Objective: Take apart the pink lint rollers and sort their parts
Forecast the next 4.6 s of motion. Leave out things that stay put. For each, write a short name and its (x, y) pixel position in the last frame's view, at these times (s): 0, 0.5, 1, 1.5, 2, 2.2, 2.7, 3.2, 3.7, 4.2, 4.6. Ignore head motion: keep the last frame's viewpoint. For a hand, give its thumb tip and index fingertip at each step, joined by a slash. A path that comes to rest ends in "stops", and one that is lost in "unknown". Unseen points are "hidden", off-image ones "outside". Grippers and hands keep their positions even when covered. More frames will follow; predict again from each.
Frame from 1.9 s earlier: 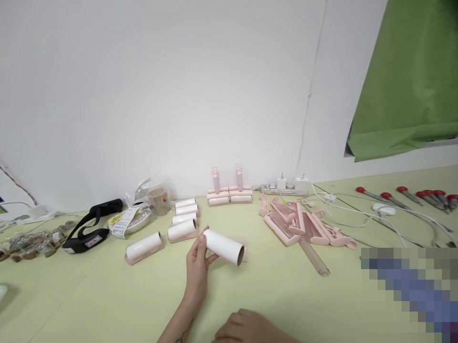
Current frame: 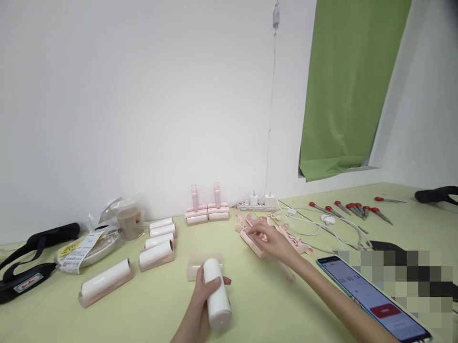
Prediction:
white lint roll: (216, 293) (194, 280) (198, 284) (210, 295) (215, 302) (217, 312) (217, 308) (211, 293) (211, 291) (213, 292) (209, 294)
pink roller frame: hidden hidden (217, 302) (226, 310) (229, 327) (236, 325) (228, 340) (231, 285) (230, 276) (227, 283) (225, 294)
round pink end cap: (221, 321) (198, 300) (200, 311) (207, 330) (209, 342) outside (213, 340) (216, 328) (226, 313) (226, 319) hidden
round pink end cap: hidden hidden hidden hidden hidden hidden (224, 275) (203, 260) hidden hidden hidden
left hand: (223, 277)/(212, 263) (191, 263)/(194, 263) (201, 261)/(205, 269) (215, 269)/(218, 269) (234, 305)/(225, 271) (239, 323)/(230, 275) (234, 310)/(230, 287) (212, 266)/(203, 257) (206, 267)/(200, 265) (232, 280)/(203, 262) (228, 290)/(210, 265)
right hand: (253, 234)/(249, 234) (231, 215)/(232, 214) (221, 258)/(227, 263) (221, 264)/(230, 271) (227, 281)/(236, 281) (233, 289)/(238, 287) (237, 271)/(236, 280) (227, 277)/(222, 267) (232, 277)/(228, 261) (233, 282)/(226, 264) (235, 274)/(230, 261)

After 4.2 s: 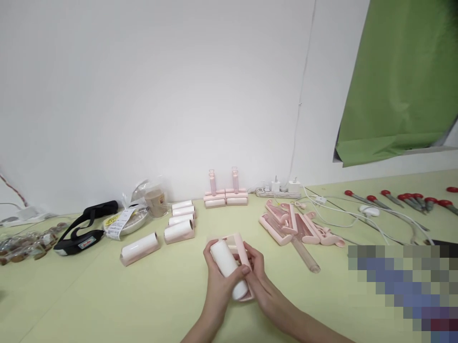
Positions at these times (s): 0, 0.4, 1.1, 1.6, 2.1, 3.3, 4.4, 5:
white lint roll: (229, 269) (225, 270) (248, 290) (243, 281) (243, 300) (247, 301) (227, 287) (242, 297)
pink roller frame: (243, 263) (240, 272) (267, 290) (261, 282) (258, 311) (256, 301) (239, 303) (255, 297)
round pink end cap: hidden hidden hidden (248, 270) (250, 284) hidden (233, 269) (248, 292)
left hand: (248, 261)/(220, 241) (243, 269)/(226, 245) (251, 303)/(260, 277) (247, 298)/(251, 266) (251, 333)/(254, 283) (234, 301)/(238, 293) (239, 294)/(243, 284) (249, 311)/(250, 297)
right hand: (249, 263)/(243, 245) (251, 256)/(247, 244) (258, 288)/(268, 271) (256, 278)/(257, 258) (269, 303)/(269, 298) (260, 317)/(256, 295) (250, 282)/(239, 271) (258, 307)/(251, 295)

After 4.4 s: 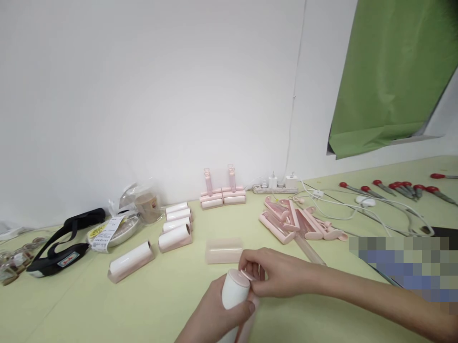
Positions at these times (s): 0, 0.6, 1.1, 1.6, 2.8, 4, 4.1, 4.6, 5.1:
white lint roll: (233, 300) (249, 307) (251, 333) (250, 335) (229, 270) (247, 277) stops
pink roller frame: (248, 318) (264, 307) (271, 329) (271, 334) (229, 259) (245, 263) stops
translucent roller cover: (224, 252) (224, 252) (224, 252) (224, 252) hidden (248, 282) stops
translucent pink handle: (310, 251) (310, 251) (310, 251) (310, 251) (310, 251) (310, 251) (307, 251) (250, 251) (245, 251)
round pink end cap: (238, 278) (255, 300) (263, 327) (260, 323) hidden hidden hidden hidden hidden
left hand: (247, 307)/(250, 294) (258, 323)/(258, 305) outside outside (230, 273)/(223, 249) (234, 282)/(228, 258) stops
right hand: (258, 292)/(244, 279) (269, 320)/(260, 306) outside/(273, 335) outside/(252, 313) (232, 261)/(227, 249) (292, 234)/(302, 237) (308, 254)/(318, 255) (257, 239)/(250, 235) (254, 243)/(242, 241)

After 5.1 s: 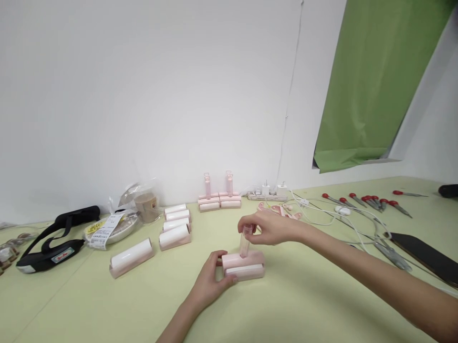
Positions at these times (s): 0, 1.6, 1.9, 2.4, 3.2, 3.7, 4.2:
white lint roll: (245, 272) (254, 269) (254, 268) (254, 267) (254, 261) (256, 257) (255, 261)
pink roller frame: (243, 260) (256, 257) (256, 255) (256, 255) (254, 250) stops
translucent roller cover: (245, 275) (252, 274) (252, 273) (253, 272) (254, 266) stops
translucent pink handle: (245, 242) (246, 235) (247, 232) (248, 238) stops
pink hanging loop cap: hidden hidden (258, 195) (247, 216) (247, 210) stops
left hand: (233, 276)/(227, 255) (255, 224)/(247, 238) (259, 227)/(248, 237) (236, 226)/(246, 241) (231, 221)/(247, 235) (231, 222)/(246, 237) (227, 221)/(248, 231)

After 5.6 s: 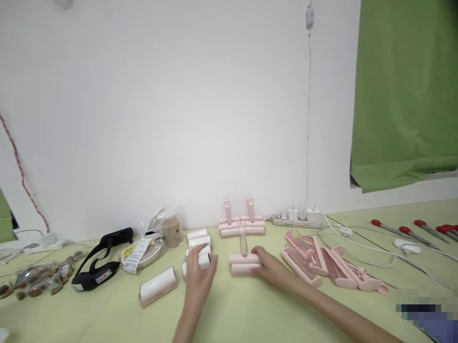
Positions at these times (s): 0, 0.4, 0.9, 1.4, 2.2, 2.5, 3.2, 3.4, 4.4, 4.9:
white lint roll: (245, 268) (234, 244) stops
white lint roll: (157, 283) (160, 284) (258, 290) (295, 290) (299, 304) (293, 330) (262, 290) (269, 299) (235, 298) (247, 294)
pink roller frame: (245, 258) (233, 236) stops
pink roller frame: (318, 255) (318, 255) (318, 255) (318, 255) (318, 255) (318, 255) (318, 255) (318, 255) (318, 259) (308, 252)
translucent roller cover: (245, 272) (233, 247) stops
translucent roller cover: (159, 293) (161, 294) (266, 300) (284, 274) (281, 294) (279, 306) stops
translucent pink handle: (243, 243) (231, 222) stops
pink hanging loop cap: (242, 229) (230, 211) stops
round pink end cap: hidden hidden hidden hidden (268, 294) (269, 287) (241, 286) (251, 291) (242, 322) (257, 316)
round pink end cap: hidden hidden hidden hidden (294, 326) outside (296, 294) (297, 308) hidden hidden
left hand: (213, 258)/(206, 248) (160, 292)/(142, 281) (248, 266)/(239, 264) (263, 249)/(262, 259) (264, 284)/(269, 279) (263, 286)/(272, 279) (243, 280)/(241, 270) (252, 284)/(250, 274) (232, 275)/(233, 273) (239, 271)/(240, 273)
right hand: (259, 271)/(252, 255) (242, 251)/(242, 235) (287, 269)/(266, 287) (295, 271)/(280, 281) (296, 286)/(280, 295) (285, 304)/(279, 333) (304, 291)/(293, 268) (300, 301)/(281, 281) (304, 244)/(304, 240) (307, 247)/(303, 245)

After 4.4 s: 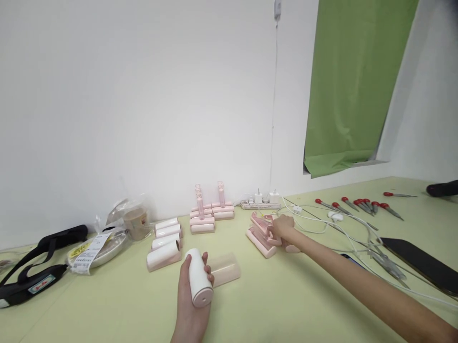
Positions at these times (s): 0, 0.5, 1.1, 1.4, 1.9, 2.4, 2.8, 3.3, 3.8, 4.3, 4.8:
white lint roll: (198, 277) (210, 272) (221, 286) (227, 291) (240, 318) (244, 326) (225, 296) (229, 273) (237, 292) (245, 297) (245, 296)
pink roller frame: (274, 233) (266, 228) (229, 267) (242, 293) (250, 331) (258, 336) (240, 300) (229, 258) (235, 279) (242, 281) (242, 281)
translucent roller cover: (224, 270) (224, 270) (224, 270) (224, 270) (224, 270) (224, 270) (231, 282) (237, 293) (240, 303) (246, 306) (246, 307)
round pink end cap: (203, 297) (218, 289) (233, 313) (232, 326) hidden hidden hidden hidden hidden hidden hidden
left hand: (196, 257)/(198, 255) (203, 252)/(204, 253) (216, 261)/(213, 255) (240, 277)/(225, 259) outside/(248, 308) outside/(258, 316) (241, 290)/(225, 259) (221, 296)/(214, 268) (226, 305)/(219, 268) (231, 307)/(219, 266) (232, 308)/(224, 273)
right hand: (264, 222)/(265, 219) (265, 223)/(263, 222) (225, 261)/(223, 247) (234, 264)/(236, 262) (256, 333)/(255, 315) (268, 327)/(263, 325) (254, 306)/(238, 279) (237, 262)/(226, 250) (250, 235)/(243, 233) (270, 230)/(274, 230) (277, 223)/(281, 226)

